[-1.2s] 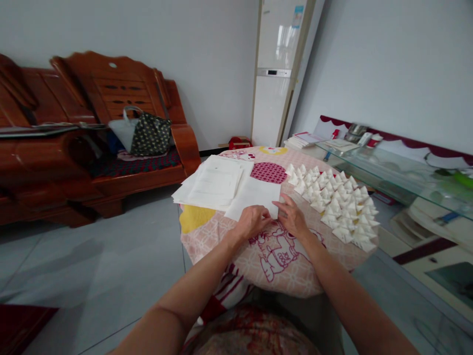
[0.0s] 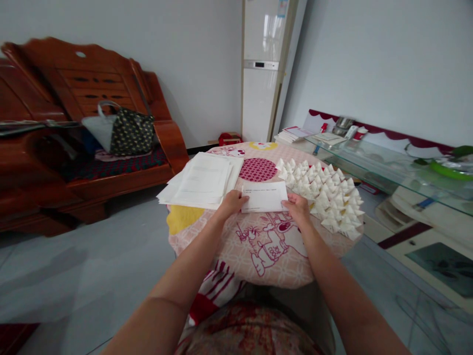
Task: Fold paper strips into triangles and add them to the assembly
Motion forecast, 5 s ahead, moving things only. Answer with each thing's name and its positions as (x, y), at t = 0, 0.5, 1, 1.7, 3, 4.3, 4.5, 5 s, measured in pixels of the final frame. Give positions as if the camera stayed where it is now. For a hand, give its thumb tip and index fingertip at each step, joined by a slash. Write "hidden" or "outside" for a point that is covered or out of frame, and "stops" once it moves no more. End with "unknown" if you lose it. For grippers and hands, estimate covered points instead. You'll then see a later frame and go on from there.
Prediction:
left hand: (246, 198)/(243, 206) (244, 196)/(243, 186) (245, 197)/(245, 192) (244, 196)/(245, 194) (244, 197)/(244, 193) (257, 206)/(264, 201) (260, 209)/(266, 200) (260, 210)/(265, 201)
right hand: (283, 201)/(282, 196) (280, 201)/(277, 198) (281, 198)/(278, 195) (282, 198)/(278, 195) (282, 197)/(278, 195) (282, 198)/(279, 197) (282, 197)/(279, 199) (268, 201)/(264, 203)

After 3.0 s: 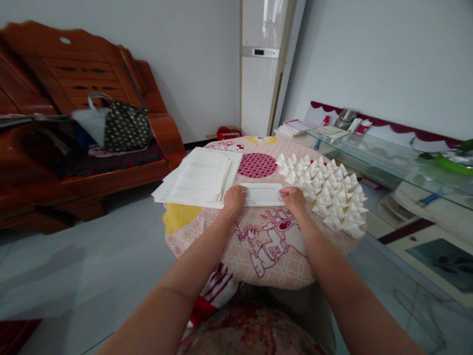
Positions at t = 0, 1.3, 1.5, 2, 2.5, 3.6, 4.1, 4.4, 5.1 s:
left hand: (243, 194)/(243, 189) (257, 203)/(264, 198) (259, 206)/(266, 197) (259, 207)/(265, 198) (261, 207)/(265, 197) (255, 207)/(261, 195) (240, 205)/(255, 197) (256, 206)/(263, 200) (256, 208)/(262, 197)
right hand: (282, 194)/(279, 192) (282, 194)/(279, 194) (282, 194)/(280, 196) (267, 198)/(264, 200) (272, 208)/(270, 209) (269, 206)/(270, 205) (270, 207)/(270, 205) (283, 197)/(279, 197) (290, 202)/(284, 200)

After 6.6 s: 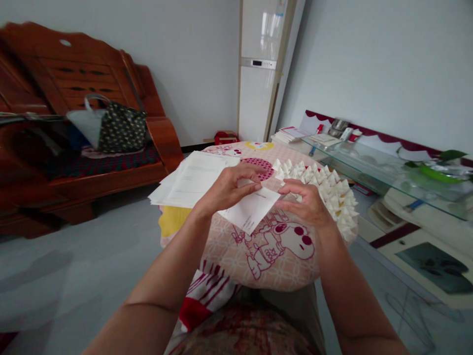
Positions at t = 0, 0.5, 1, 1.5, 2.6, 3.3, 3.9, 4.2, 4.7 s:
white printed paper sheet: (251, 207) (278, 237) (271, 244) (269, 252) (266, 225) (268, 224) (271, 223) (282, 226) (283, 226)
left hand: (263, 185)/(260, 189) (274, 204)/(272, 203) (282, 210)/(278, 210) (284, 214)/(276, 215) (254, 203)/(256, 198) (257, 214)/(257, 202) unknown
right hand: (274, 202)/(277, 200) (275, 207)/(278, 215) (281, 212)/(284, 218) (282, 216)/(282, 221) (287, 205)/(285, 205) unknown

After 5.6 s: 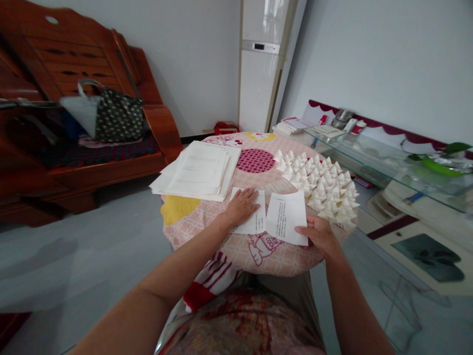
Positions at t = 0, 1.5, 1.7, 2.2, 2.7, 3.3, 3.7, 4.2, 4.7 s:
white printed paper sheet: (287, 217) (281, 176) (269, 182) (268, 192) stops
white printed paper half-sheet: (251, 215) (246, 189) (249, 195) (242, 193) stops
left hand: (257, 205)/(258, 194) (262, 209)/(270, 203) (246, 197)/(248, 194) (218, 187)/(217, 183) (211, 184)/(211, 185) (205, 184)/(207, 187) (211, 182)/(209, 184) unknown
right hand: (295, 228)/(292, 221) (295, 182)/(294, 179) (281, 185)/(281, 184) (277, 191)/(278, 192) stops

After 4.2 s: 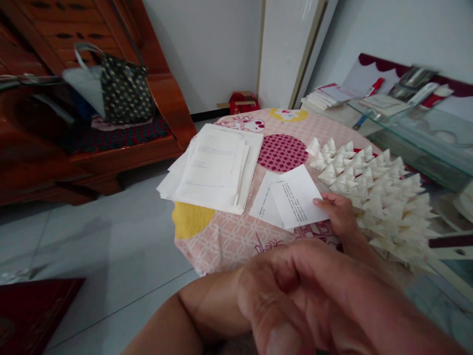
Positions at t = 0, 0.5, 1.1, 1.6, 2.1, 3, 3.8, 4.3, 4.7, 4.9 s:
white printed paper sheet: (297, 197) (297, 197) (307, 186) (305, 191) (314, 186) (310, 188) (315, 198) (311, 198) (318, 193) (315, 197)
white printed paper half-sheet: (265, 200) (265, 200) (273, 201) (274, 199) (277, 182) hidden (264, 170) stops
right hand: (314, 200)/(313, 200) (313, 200)/(312, 199) (322, 195)/(320, 193) (322, 196)/(319, 195) (328, 194)/(327, 192) (328, 194)/(327, 193) (337, 195)/(335, 187) (344, 194)/(334, 191) (336, 203)/(337, 190) (339, 203)/(337, 197)

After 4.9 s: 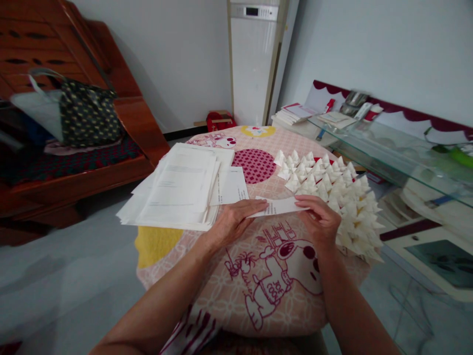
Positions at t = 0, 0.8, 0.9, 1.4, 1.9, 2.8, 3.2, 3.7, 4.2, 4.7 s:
white printed paper sheet: (278, 206) (264, 217) (262, 216) (263, 214) (262, 214) (262, 214) (264, 214) stops
left hand: (254, 215)/(271, 206) (251, 225)/(241, 236) (250, 221)/(243, 230) (245, 215)/(242, 192) (245, 214)/(239, 191) (245, 213)/(242, 194) (248, 212)/(260, 211) (262, 223)/(266, 212) stops
right hand: (299, 210)/(296, 204) (281, 225)/(285, 233) (280, 222)/(284, 230) (281, 217)/(277, 209) (281, 217)/(276, 214) (281, 217)/(276, 213) (281, 216)/(276, 212) (282, 217)/(278, 213) (271, 219)/(266, 222) (272, 227)/(269, 228)

